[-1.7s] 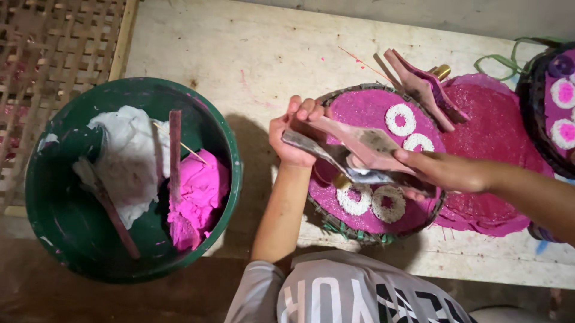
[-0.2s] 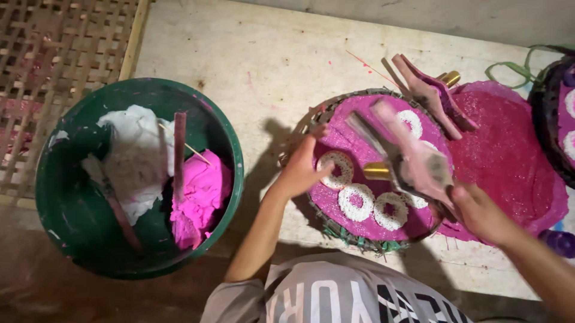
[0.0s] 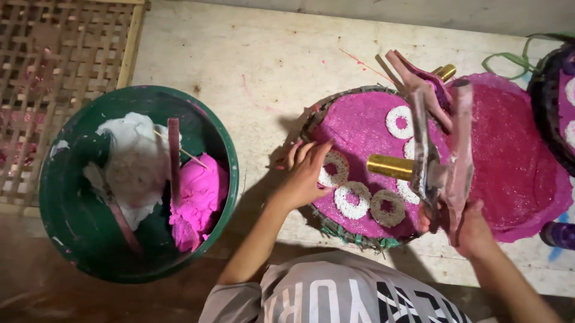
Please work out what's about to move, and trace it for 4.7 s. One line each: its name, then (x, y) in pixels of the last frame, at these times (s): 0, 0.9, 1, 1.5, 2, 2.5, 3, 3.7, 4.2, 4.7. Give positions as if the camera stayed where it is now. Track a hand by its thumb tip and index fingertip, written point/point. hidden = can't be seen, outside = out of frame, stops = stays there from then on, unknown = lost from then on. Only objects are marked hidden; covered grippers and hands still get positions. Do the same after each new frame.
wooden dough press with brass nozzle and white dough: (438, 169) (501, 204) (501, 208) (414, 173) (399, 170) (394, 162) (463, 182) (525, 213) (530, 222) (395, 313)
thin orange ring: (331, 169) (378, 168) (379, 170) (381, 173) (383, 177) (385, 180) (385, 180) (381, 176) (364, 146) (355, 118)
left hand: (335, 193)/(330, 140) (374, 188)/(380, 140) (379, 182)/(378, 141) (343, 111)/(364, 124) (334, 122)/(345, 133) (332, 111)/(343, 123) (379, 176)/(384, 147) (368, 193)/(392, 151) (371, 175)/(391, 119) outside/(450, 316)
right hand: (480, 199)/(429, 201) (540, 252)/(459, 221) (537, 249)/(459, 226) (446, 175)/(448, 211) (429, 174)/(435, 198) (417, 169)/(418, 180) (507, 209)/(478, 225) (551, 251)/(483, 239) (555, 265)/(487, 244) outside/(483, 317)

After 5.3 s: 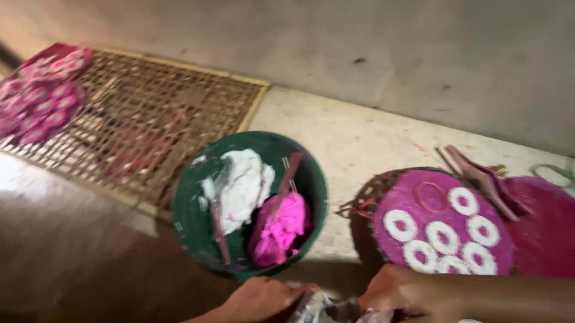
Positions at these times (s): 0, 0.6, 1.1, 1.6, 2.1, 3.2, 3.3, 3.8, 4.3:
wooden dough press with brass nozzle and white dough: (323, 308) (168, 203) (162, 203) (163, 209) (163, 207) (191, 205) (190, 205) (173, 201) (188, 214)
wooden spatula with white dough: (217, 226) (217, 226) (230, 205) (228, 202) (220, 223) (218, 191) (211, 201) (172, 190) (200, 209)
left hand: (291, 304)/(310, 285) (175, 228)/(185, 216) (179, 212)/(169, 203) (182, 216)/(178, 211) (181, 213)/(179, 207) (202, 216)/(194, 188) (202, 220)/(197, 193) (191, 216)/(185, 183) (197, 221)/(194, 196)
right hand: outside/(394, 316) (235, 182)/(218, 170) (234, 223)/(229, 205) (238, 206)/(240, 201) (226, 244)/(224, 226) (227, 197)/(222, 190) (216, 216)/(211, 202) (187, 202)/(179, 185) (198, 225)/(194, 213)

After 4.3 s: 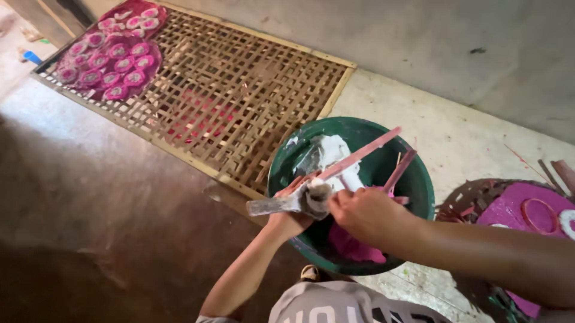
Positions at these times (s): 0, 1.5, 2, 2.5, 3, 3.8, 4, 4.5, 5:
wooden dough press with brass nozzle and white dough: (314, 196) (298, 147) (281, 127) (532, 268) outside outside outside outside outside
thin orange ring: (540, 215) (540, 215) (540, 215) (540, 215) (540, 215) (540, 215) (540, 215) (540, 215) (517, 270)
round woven tray with pink liner and white dough rings: (530, 233) (530, 233) (530, 233) (530, 233) (530, 233) (527, 269) (541, 270) (572, 290) (572, 290)
wooden spatula with white dough: (341, 195) (335, 167) (324, 213) stops
left hand: (323, 205)/(321, 178) (308, 153)/(292, 126) (294, 152)/(292, 141) (484, 280)/(498, 243) outside (492, 200)/(482, 195) (481, 202)/(472, 193) (489, 295)/(453, 267) (539, 296)/(522, 240)
right hand: (349, 213)/(342, 199) (346, 183)/(341, 162) (341, 211)/(336, 183) outside outside outside outside outside outside

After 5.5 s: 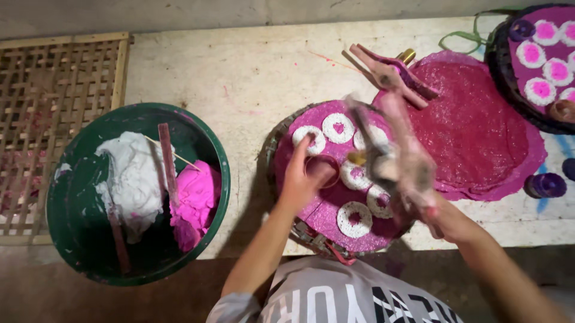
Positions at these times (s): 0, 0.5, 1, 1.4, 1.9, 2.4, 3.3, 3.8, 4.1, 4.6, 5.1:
wooden dough press with brass nozzle and white dough: (398, 169) (352, 160) (334, 157) (331, 146) (355, 151) (424, 148) (485, 174) (486, 175) (484, 175) (482, 173) (477, 173)
thin orange ring: (322, 171) (322, 171) (322, 171) (322, 171) (322, 171) (320, 171) (316, 171) (320, 172) (319, 171) (319, 173) (313, 195)
left hand: (334, 172)/(312, 132) (268, 136)/(281, 124) (259, 136)/(268, 128) (257, 118)/(268, 116) (279, 123)/(295, 119) (323, 192)/(323, 173) (329, 157)/(326, 158) (310, 163)/(312, 160) (319, 180)/(319, 160) (331, 186)/(305, 156) (325, 212)/(293, 175)
right hand: (428, 207)/(389, 197) (384, 156)/(392, 191) (357, 158)/(378, 192) (350, 151)/(360, 162) (381, 151)/(396, 171) (467, 177)/(418, 183) (518, 211)/(454, 199) (517, 213)/(455, 197) (513, 213)/(453, 201) stops

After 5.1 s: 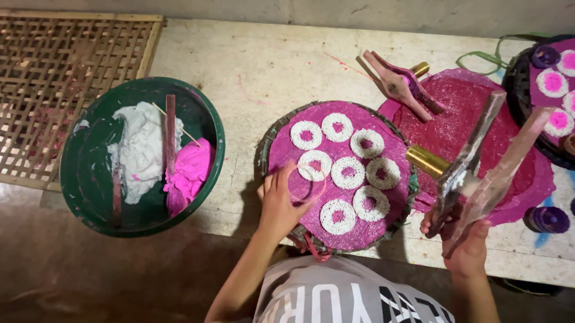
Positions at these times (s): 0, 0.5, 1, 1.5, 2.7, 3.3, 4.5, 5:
wooden dough press with brass nozzle and white dough: (469, 184) (418, 178) (321, 186) (320, 185) (458, 213) (469, 173) (475, 170) (475, 170)
wooden dough press with brass nozzle and pink dough: (402, 85) (402, 85) (402, 85) (402, 85) (402, 85) (402, 85) (337, 181) (335, 186)
thin orange ring: (306, 184) (300, 199) (293, 209) (293, 209) (299, 208) (242, 204) stops
left hand: (316, 202)/(290, 162) (314, 214)/(286, 170) (223, 153)/(244, 162) (233, 156)/(249, 165) (309, 227)/(281, 183) (254, 219)/(219, 195) (243, 126)/(271, 139) (249, 131)/(269, 148)
right hand: (493, 226)/(441, 211) (442, 214)/(400, 205) (337, 191)/(364, 218) (326, 195)/(345, 206) (476, 247)/(428, 249) (451, 191)/(498, 189) (344, 189)/(353, 225) (336, 198)/(347, 222)

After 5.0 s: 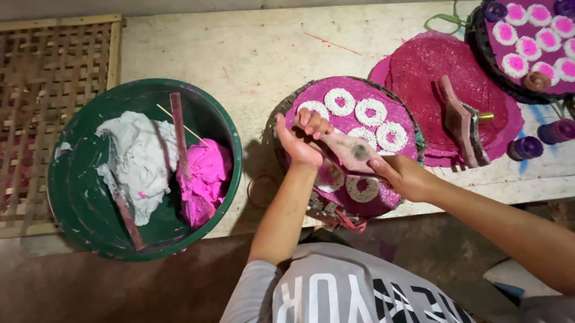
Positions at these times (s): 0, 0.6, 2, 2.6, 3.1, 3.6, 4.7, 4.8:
wooden dough press with brass nozzle and pink dough: (355, 154) (352, 120) (351, 76) (364, 74) (366, 69) (410, 70) outside outside
left hand: (277, 110)/(302, 123) (287, 77)/(304, 90) (283, 29)/(301, 42) (303, 39)/(318, 48) (319, 58)/(345, 79) (362, 118)/(360, 88) outside outside
right hand: (374, 161)/(384, 182) (371, 124)/(372, 136) (375, 79)/(372, 97) (387, 69)/(387, 78) (394, 68)/(387, 76) (432, 97)/(423, 94) (221, 264)/(218, 249) (142, 244)/(118, 258)

